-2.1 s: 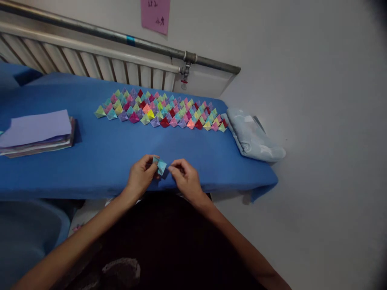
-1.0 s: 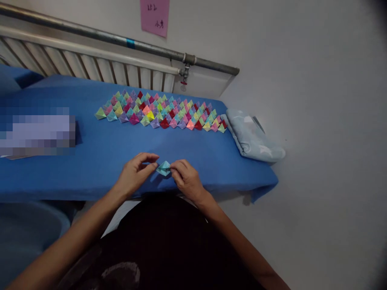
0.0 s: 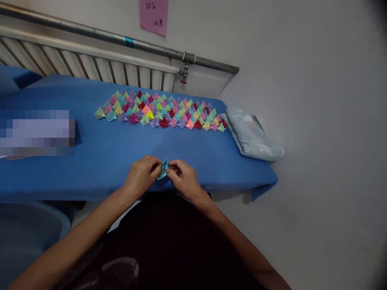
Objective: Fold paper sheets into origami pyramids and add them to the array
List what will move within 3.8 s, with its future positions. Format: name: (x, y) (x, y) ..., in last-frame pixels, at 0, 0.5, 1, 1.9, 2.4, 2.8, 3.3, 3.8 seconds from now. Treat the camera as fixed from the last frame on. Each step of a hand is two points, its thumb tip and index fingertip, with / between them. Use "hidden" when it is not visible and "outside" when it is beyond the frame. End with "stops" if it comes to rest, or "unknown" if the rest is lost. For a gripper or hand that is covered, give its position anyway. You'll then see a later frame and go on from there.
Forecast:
left hand: (160, 166)/(162, 166) (161, 166)/(163, 166) (162, 165)/(164, 167) (161, 167)/(161, 166) (154, 171)/(163, 170) (155, 171)/(162, 173) stops
right hand: (167, 169)/(167, 167) (170, 167)/(165, 170) (168, 166)/(164, 168) (167, 164)/(167, 162) (174, 173)/(164, 170) stops

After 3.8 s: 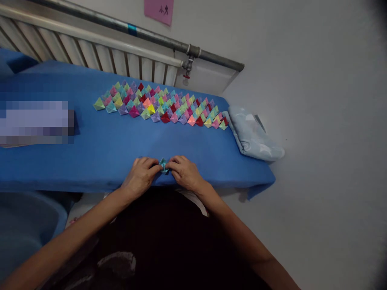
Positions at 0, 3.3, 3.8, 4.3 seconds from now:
light blue origami piece: (164, 166) (174, 157) (175, 157) (207, 146)
right hand: (172, 169)/(163, 168) (180, 162)/(179, 163) (181, 162)/(180, 163) (212, 151)/(210, 151)

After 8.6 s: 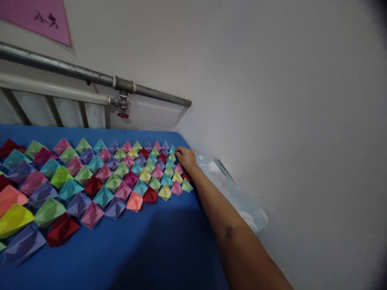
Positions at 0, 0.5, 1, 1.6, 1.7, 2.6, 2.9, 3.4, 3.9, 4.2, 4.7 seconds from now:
right hand: (177, 152)/(173, 152) (185, 147)/(181, 145) (177, 211)/(168, 213) (153, 266)/(147, 258) (151, 272)/(148, 261) (146, 288)/(144, 278) outside unknown

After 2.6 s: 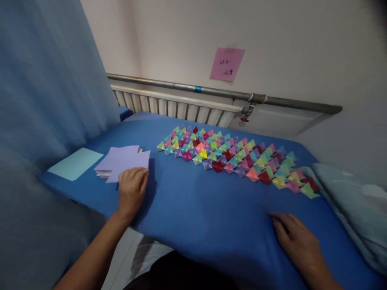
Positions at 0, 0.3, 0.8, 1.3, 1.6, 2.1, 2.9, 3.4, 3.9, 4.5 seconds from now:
lavender paper sheet: (128, 165) (200, 208) (206, 214) (224, 238) (225, 230) (224, 227) (225, 228) (220, 227) (214, 225) (213, 219)
left hand: (148, 173)/(150, 171) (193, 249)/(202, 250) (212, 257)/(222, 254) (198, 238)/(210, 238) (206, 236)/(206, 232) (207, 220)/(197, 220) (206, 241)/(223, 244) (219, 250)/(223, 243) (212, 244)/(216, 244) (214, 238)/(212, 235)
right hand: (270, 217)/(264, 216) (263, 225)/(254, 220) (220, 246)/(213, 236) (254, 269)/(241, 261) (248, 261)/(242, 258) (243, 247)/(248, 259) (239, 236)/(241, 236) (232, 238)/(230, 216) (238, 263)/(229, 249) (236, 248)/(232, 247)

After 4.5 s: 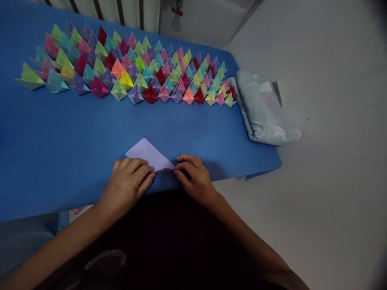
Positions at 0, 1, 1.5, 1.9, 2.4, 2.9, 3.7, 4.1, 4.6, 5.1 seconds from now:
lavender paper sheet: (149, 156) (150, 156) (149, 155) (150, 156) (153, 161) (158, 167) stops
left hand: (154, 172)/(154, 169) (153, 166)/(147, 170) (151, 169)/(161, 163) (142, 176)/(161, 169) (154, 178)/(155, 173) (144, 166)/(144, 163) (148, 180)/(156, 175) (151, 180)/(155, 181) (157, 182)/(153, 175) (152, 183)/(154, 174)
right hand: (176, 169)/(173, 170) (174, 165)/(177, 170) (175, 166)/(176, 168) (174, 166)/(175, 167) (170, 178)/(170, 170) (156, 161)/(153, 143) (184, 168)/(177, 160) (170, 194)/(163, 180) (171, 196)/(162, 186) (172, 193)/(162, 186)

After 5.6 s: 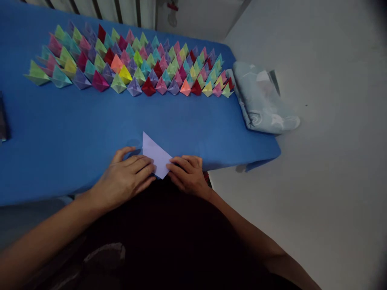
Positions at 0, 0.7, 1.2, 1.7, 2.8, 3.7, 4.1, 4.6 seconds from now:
lavender paper sheet: (155, 156) (156, 154) (156, 150) (156, 152) (153, 146) (148, 155) (143, 160) (144, 176)
left hand: (152, 174)/(157, 170) (150, 166)/(153, 163) (151, 161)/(150, 163) (152, 159)/(149, 163) (155, 166)/(171, 161) (124, 180)/(143, 163) (117, 188)/(136, 172) (143, 187)/(138, 188)
right hand: (170, 172)/(166, 167) (177, 163)/(173, 162) (176, 162)/(174, 163) (175, 160)/(176, 163) (173, 160)/(175, 162) (174, 161)/(171, 159) (156, 177)/(150, 167) (165, 182)/(155, 181)

